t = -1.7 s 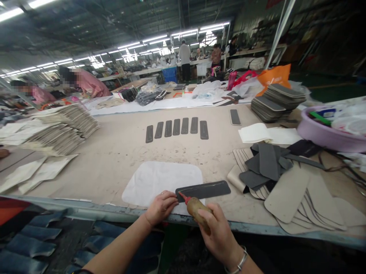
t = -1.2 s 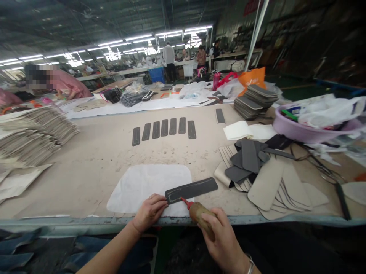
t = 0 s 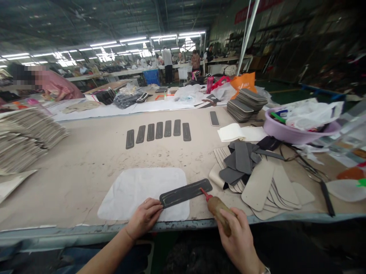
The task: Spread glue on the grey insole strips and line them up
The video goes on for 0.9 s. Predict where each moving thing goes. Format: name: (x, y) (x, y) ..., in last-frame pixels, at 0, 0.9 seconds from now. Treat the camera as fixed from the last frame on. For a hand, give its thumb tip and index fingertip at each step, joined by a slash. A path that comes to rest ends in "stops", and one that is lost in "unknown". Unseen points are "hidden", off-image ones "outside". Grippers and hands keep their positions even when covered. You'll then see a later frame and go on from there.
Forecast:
glue bottle with red nozzle: (219, 210) (228, 202)
right hand: (219, 221)/(218, 212) (231, 212)/(230, 203)

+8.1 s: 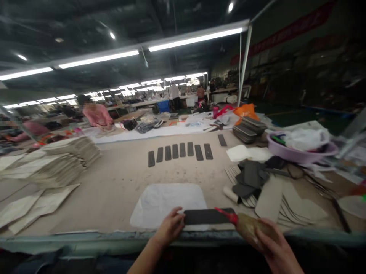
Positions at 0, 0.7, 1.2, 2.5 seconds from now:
glue bottle with red nozzle: (252, 229) (205, 229) (208, 225) (210, 228)
right hand: (262, 232)/(261, 222) (214, 239)/(206, 229) stops

